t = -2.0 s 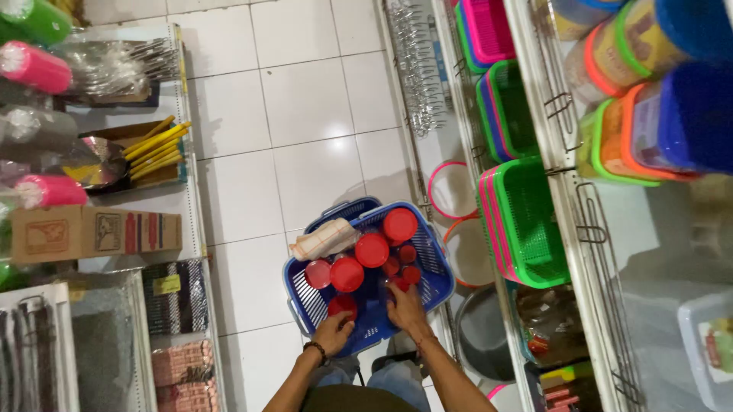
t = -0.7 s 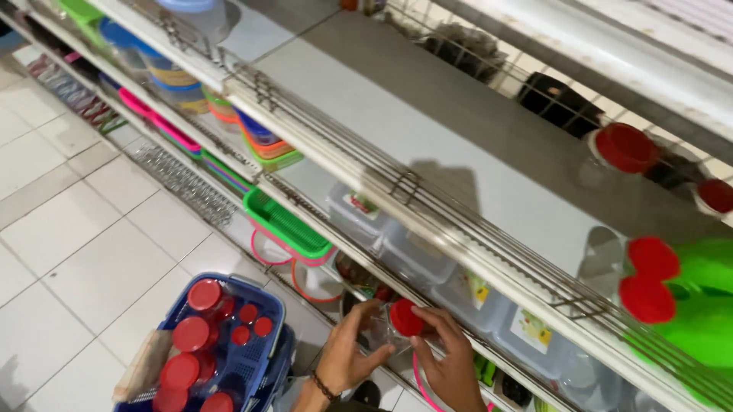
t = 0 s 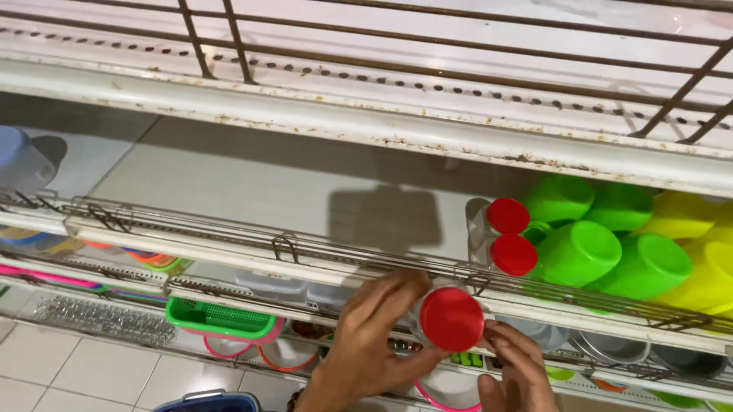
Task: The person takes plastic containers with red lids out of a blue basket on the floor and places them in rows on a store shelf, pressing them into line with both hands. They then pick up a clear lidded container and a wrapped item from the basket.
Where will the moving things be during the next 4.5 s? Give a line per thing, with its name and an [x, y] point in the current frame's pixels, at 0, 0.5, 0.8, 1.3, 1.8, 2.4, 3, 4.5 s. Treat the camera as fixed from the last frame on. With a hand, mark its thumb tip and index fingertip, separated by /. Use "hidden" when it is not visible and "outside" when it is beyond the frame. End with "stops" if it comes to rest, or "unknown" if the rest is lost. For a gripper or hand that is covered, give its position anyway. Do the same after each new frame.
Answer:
small clear jar with red lid: [447, 318] [461, 216] [466, 219] [472, 220] stops
left hand: [439, 347]/[425, 284] [463, 246]/[448, 188] [457, 240]/[450, 204] [462, 240]/[455, 208] [474, 237]/[484, 192] [400, 370]/[399, 349] outside outside
right hand: [483, 368]/[502, 339] [515, 322]/[533, 298] [503, 306]/[520, 278] [489, 304]/[504, 278] [501, 319]/[509, 297] [408, 371]/[405, 359] outside outside/[210, 406]

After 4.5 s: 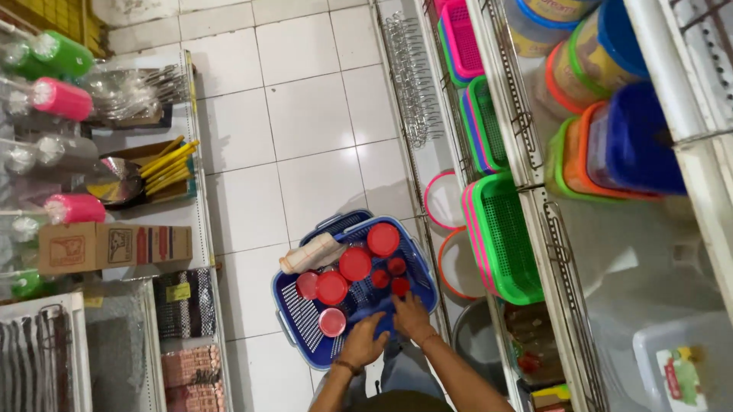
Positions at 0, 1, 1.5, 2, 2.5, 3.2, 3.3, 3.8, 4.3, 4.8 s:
small clear jar with red lid: [400, 287] [395, 292] [396, 289] [406, 336] outside outside outside outside outside outside
left hand: [387, 334]/[382, 312] [367, 364]/[360, 343] [340, 382]/[338, 362] [346, 347]/[349, 326] outside/[415, 388] outside outside unknown
right hand: [395, 316]/[393, 296] [394, 310]/[387, 300] [393, 300]/[389, 288] [406, 353]/[413, 343] outside outside outside outside outside outside

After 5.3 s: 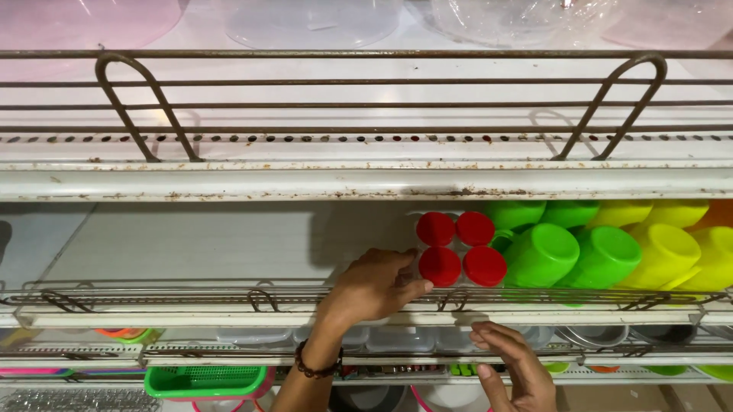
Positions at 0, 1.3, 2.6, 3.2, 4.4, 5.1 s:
left hand: [430, 288]/[417, 271] outside outside outside outside outside
right hand: [481, 363]/[483, 332] outside outside outside outside outside

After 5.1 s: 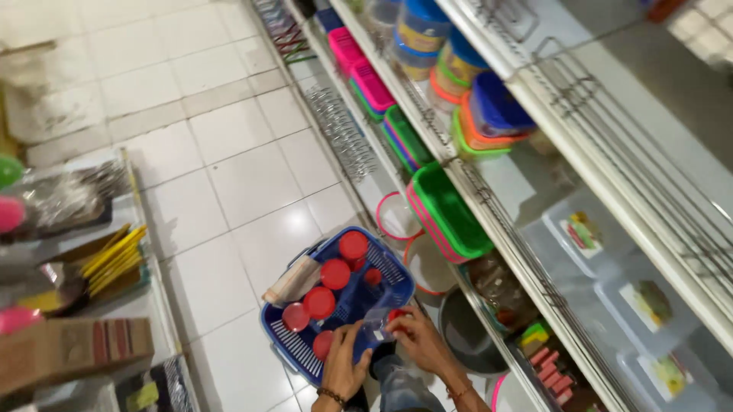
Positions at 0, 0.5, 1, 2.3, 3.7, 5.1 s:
small clear jar with red lid: [384, 324] outside outside outside outside hidden
left hand: [368, 351]/[360, 321] outside/[446, 384] outside outside outside [369, 397]/[372, 380]
right hand: [395, 335]/[391, 331] outside outside outside outside outside/[382, 380]

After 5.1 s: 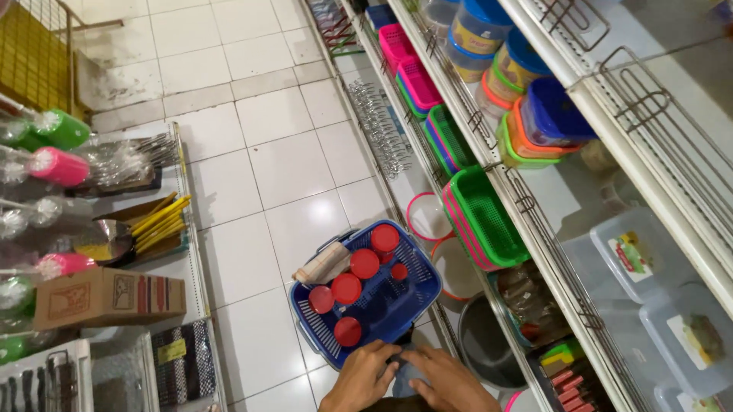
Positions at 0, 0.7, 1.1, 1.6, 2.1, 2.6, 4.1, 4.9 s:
small clear jar with red lid: [397, 272] [397, 272] [401, 275] [400, 282] [406, 283] [415, 346] outside outside
left hand: [395, 366]/[398, 351] [408, 318]/[396, 299] [413, 359]/[397, 337] [415, 370]/[397, 354] [408, 340]/[399, 316] [415, 365]/[409, 312] outside outside
right hand: [413, 386]/[406, 354] [411, 296]/[401, 280] [409, 296]/[394, 284] [401, 295]/[393, 281] [412, 286]/[409, 275] [428, 361]/[427, 341] outside outside

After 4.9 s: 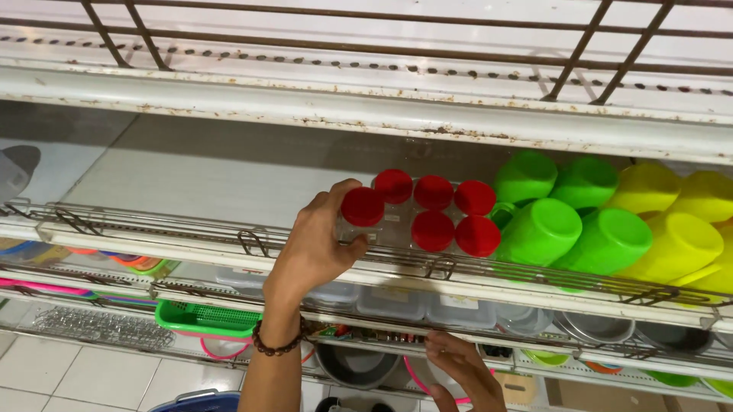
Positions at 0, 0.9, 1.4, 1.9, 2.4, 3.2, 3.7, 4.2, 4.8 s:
small clear jar with red lid: [361, 214] [388, 223] [390, 221] [379, 221] stops
blue plastic shopping basket: [200, 404] [200, 404] [200, 404] [200, 404] [200, 404] [200, 404] outside outside outside
left hand: [361, 240]/[357, 183] [388, 258]/[376, 185] [397, 259]/[368, 190] [368, 272]/[340, 203] [273, 362]/[272, 341] [281, 409]/[277, 381] outside outside outside
right hand: [429, 382]/[430, 354] [416, 396]/[412, 366] [414, 393]/[409, 367] [396, 379]/[395, 360] [315, 391]/[304, 378] outside/[282, 408] outside outside outside

